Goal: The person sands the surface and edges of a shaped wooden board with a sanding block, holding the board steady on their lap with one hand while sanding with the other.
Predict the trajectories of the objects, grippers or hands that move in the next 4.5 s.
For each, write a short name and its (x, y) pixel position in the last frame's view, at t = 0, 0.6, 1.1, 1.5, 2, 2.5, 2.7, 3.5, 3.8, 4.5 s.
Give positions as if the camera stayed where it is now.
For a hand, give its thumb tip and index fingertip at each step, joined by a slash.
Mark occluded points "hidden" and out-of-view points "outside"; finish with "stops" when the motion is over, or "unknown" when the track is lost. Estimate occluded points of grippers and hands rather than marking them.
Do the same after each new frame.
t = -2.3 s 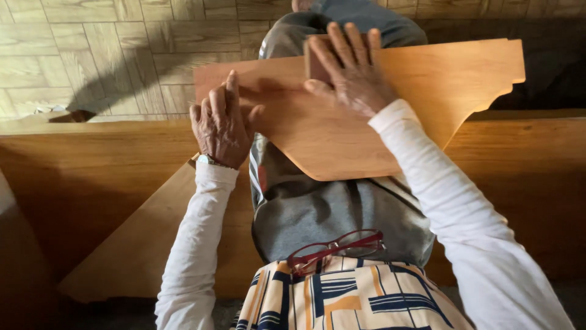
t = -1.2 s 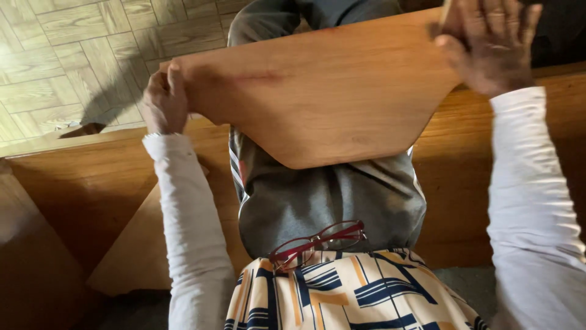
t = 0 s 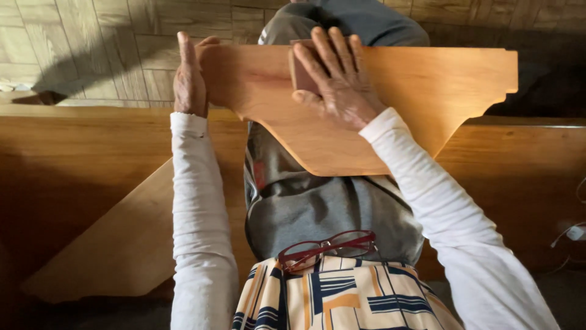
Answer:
shaped wooden board: (357, 103) (369, 101) (365, 104) (356, 101) (361, 103) stops
dark red sanding block: (320, 66) (240, 76) (408, 97) (487, 62) (403, 77) (275, 78) (255, 78) (454, 79) (475, 74) (408, 82)
left hand: (177, 36)/(220, 39) (193, 41)/(208, 62) (198, 39)/(223, 49) (189, 40)/(206, 50) (178, 33)/(222, 40) (175, 35)/(220, 41) (175, 39)/(222, 43) (189, 38)/(224, 44) (189, 37)/(219, 46) (177, 34)/(220, 39)
right hand: (296, 96)/(299, 48) (223, 109)/(216, 59) (383, 127)/(389, 84) (457, 80)/(477, 37) (374, 100)/(389, 54) (256, 106)/(250, 58) (236, 108)/(229, 56) (425, 102)/(447, 59) (443, 94)/(463, 54) (376, 105)/(395, 61)

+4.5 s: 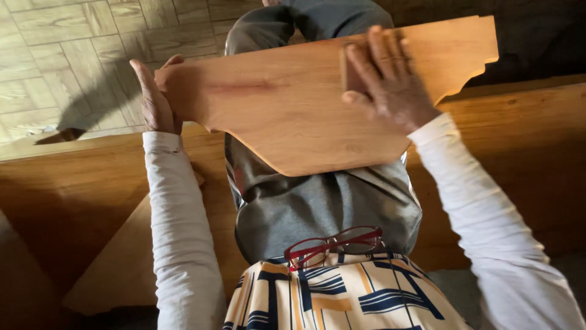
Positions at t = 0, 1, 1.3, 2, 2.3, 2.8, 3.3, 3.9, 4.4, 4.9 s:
dark red sanding block: (372, 70) (223, 92) (344, 87) (398, 76) (346, 78) (245, 77) (226, 92) (406, 75) (406, 77) (331, 77)
left hand: (132, 64)/(184, 59) (137, 70)/(188, 59) (141, 68)/(185, 59) (134, 61)/(181, 55) (130, 64)/(180, 54) (123, 68)/(176, 54) (135, 71)/(187, 59) (141, 65)/(189, 56) (134, 65)/(183, 54) (121, 68)/(176, 53)
right hand: (344, 97)/(354, 50) (213, 123)/(192, 74) (323, 117)/(325, 66) (372, 107)/(393, 50) (321, 112)/(335, 53) (229, 108)/(219, 53) (211, 123)/(198, 65) (384, 108)/(403, 48) (381, 109)/(401, 51) (314, 109)/(310, 60)

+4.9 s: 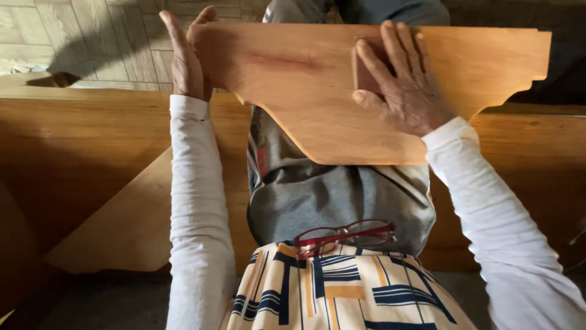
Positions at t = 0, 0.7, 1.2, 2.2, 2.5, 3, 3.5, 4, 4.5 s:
shaped wooden board: (368, 86) (380, 82) (380, 85) (378, 85) (377, 83) (386, 84) (384, 86) (376, 87) (375, 87)
dark red sanding block: (383, 66) (218, 58) (278, 99) (309, 127) (244, 92) (229, 63) (373, 147) (329, 136) (228, 47)
left hand: (162, 16)/(215, 10) (146, 30)/outside (183, 20)/(210, 12) (141, 17)/outside (137, 19)/outside (182, 19)/(226, 14) (226, 15)/(226, 4) outside (110, 10)/outside
right hand: (357, 97)/(362, 44) (201, 95)/(180, 42) (259, 129)/(246, 81) (289, 163)/(279, 113) (225, 120)/(209, 69) (206, 95)/(194, 41) (348, 178)/(349, 127) (304, 172)/(303, 119) (197, 73)/(196, 21)

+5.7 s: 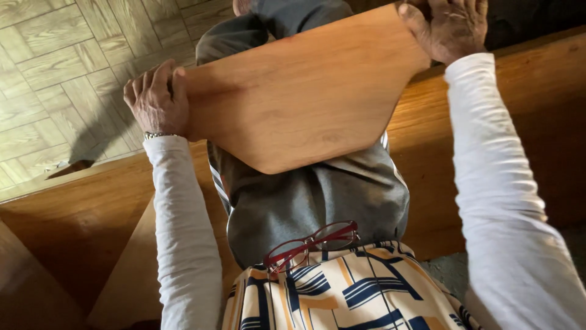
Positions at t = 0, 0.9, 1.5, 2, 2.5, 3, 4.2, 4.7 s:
dark red sanding block: (427, 9) (339, 123) (250, 133) (159, 118) (176, 102) (286, 45) (411, 58) (313, 109)
left hand: (181, 71)/(175, 65) (173, 71)/(170, 70) (43, 98)/(83, 60) (36, 126)/(72, 78) (63, 97)/(96, 57) (221, 82)/(194, 59) (207, 70)/(195, 71) (204, 70)/(192, 73)
right hand: (401, 11)/outside (309, 154)/(318, 104) (243, 163)/(219, 124) (151, 149)/(125, 112) (155, 121)/(148, 78) (264, 68)/(268, 28) (379, 76)/(408, 31) (284, 142)/(291, 91)

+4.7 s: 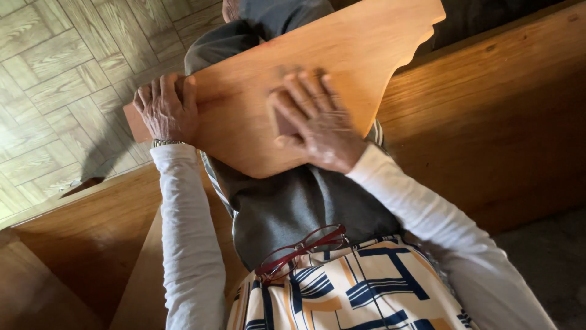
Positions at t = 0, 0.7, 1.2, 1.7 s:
dark red sanding block: (299, 110) (263, 83) (418, 8) (352, 34)
left hand: (190, 81)/(179, 84) (194, 83)/(186, 83) (193, 83)/(187, 86) (176, 85)/(176, 82)
right hand: (273, 144)/(274, 94) (249, 110)/(240, 68) (397, 26)/outside (329, 68)/(331, 18)

